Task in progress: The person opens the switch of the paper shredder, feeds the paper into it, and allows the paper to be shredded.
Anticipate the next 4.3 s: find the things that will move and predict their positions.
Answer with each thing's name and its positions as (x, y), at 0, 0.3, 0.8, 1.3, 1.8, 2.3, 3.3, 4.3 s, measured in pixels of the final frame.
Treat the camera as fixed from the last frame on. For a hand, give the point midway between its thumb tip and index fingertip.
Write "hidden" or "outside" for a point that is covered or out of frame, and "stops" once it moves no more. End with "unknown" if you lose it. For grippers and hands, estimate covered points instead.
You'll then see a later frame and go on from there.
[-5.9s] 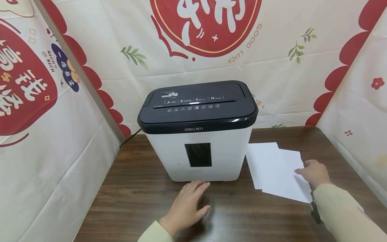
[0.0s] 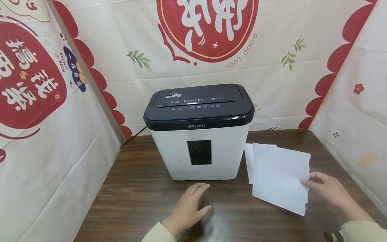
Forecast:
white paper sheet with torn edge: (281, 178) (281, 179) (278, 181) (271, 181) (258, 181) (246, 183) (229, 187) (223, 184)
left hand: (217, 196) (217, 195) (216, 191) (216, 187) (216, 180) (215, 176) (216, 177) (209, 180)
right hand: (309, 178) (310, 180) (308, 184) (301, 183) (287, 183) (276, 183) (257, 183) (252, 183)

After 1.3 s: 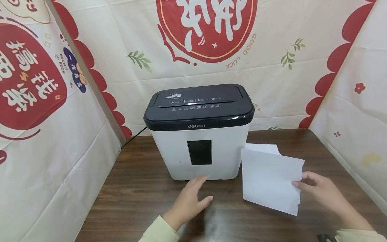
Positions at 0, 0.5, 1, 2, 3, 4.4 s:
white paper sheet with torn edge: (271, 181) (258, 181) (247, 183) (230, 187) (223, 184) (223, 176)
left hand: (217, 187) (216, 180) (216, 176) (216, 177) (209, 179) (206, 169)
right hand: (301, 183) (287, 182) (276, 183) (257, 182) (252, 183) (252, 177)

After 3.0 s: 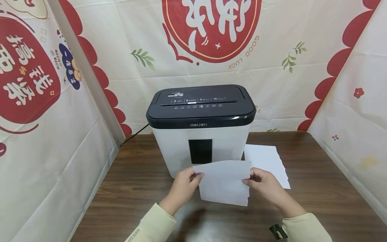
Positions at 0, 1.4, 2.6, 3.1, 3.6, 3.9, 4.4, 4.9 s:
white paper sheet with torn edge: (223, 182) (223, 173) (222, 165) (221, 158) (219, 150) (218, 144) (217, 137) (216, 125)
left hand: (209, 177) (207, 166) (204, 156) (203, 151) (200, 142) (199, 137) (197, 126) (194, 116)
right hand: (252, 182) (252, 176) (253, 167) (254, 163) (253, 152) (253, 147) (250, 138) (249, 128)

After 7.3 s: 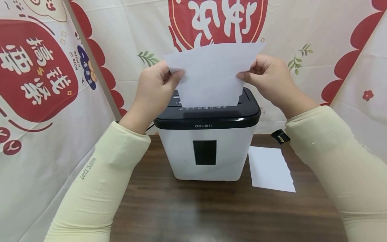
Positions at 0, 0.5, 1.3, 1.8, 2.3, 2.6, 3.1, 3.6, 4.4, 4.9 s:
white paper sheet with torn edge: (212, 76) (208, 76) (206, 77) (204, 78) (204, 82) (204, 83) (204, 86) (205, 90) (206, 97) (206, 101)
left hand: (190, 71) (187, 69) (187, 72) (186, 73) (186, 78) (187, 79) (188, 82) (190, 85) (190, 95) (193, 99)
right hand: (242, 74) (238, 73) (234, 74) (234, 79) (233, 85) (233, 86) (233, 89) (233, 93) (232, 97) (232, 99)

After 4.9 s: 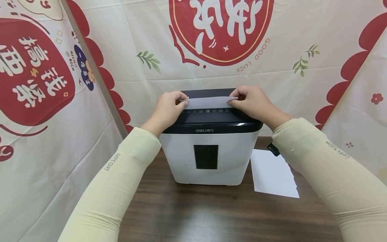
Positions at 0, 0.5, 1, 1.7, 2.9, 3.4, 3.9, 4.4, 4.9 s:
left hand: (194, 102) (194, 102) (194, 102) (192, 101) (189, 123) (192, 137) (196, 151) (202, 163) (208, 172)
right hand: (236, 102) (234, 103) (235, 103) (245, 100) (277, 102) (286, 112) (292, 122) (294, 133) (296, 143)

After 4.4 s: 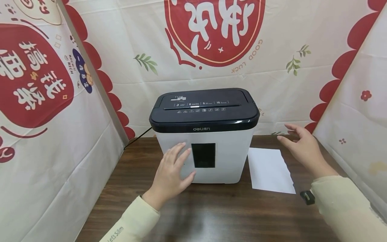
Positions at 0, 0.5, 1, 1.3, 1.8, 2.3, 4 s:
left hand: (198, 161) (205, 170) (210, 178) (215, 181) (220, 185) (223, 187) (226, 189)
right hand: (288, 130) (289, 140) (293, 147) (295, 149) (297, 153) (295, 155) (290, 163)

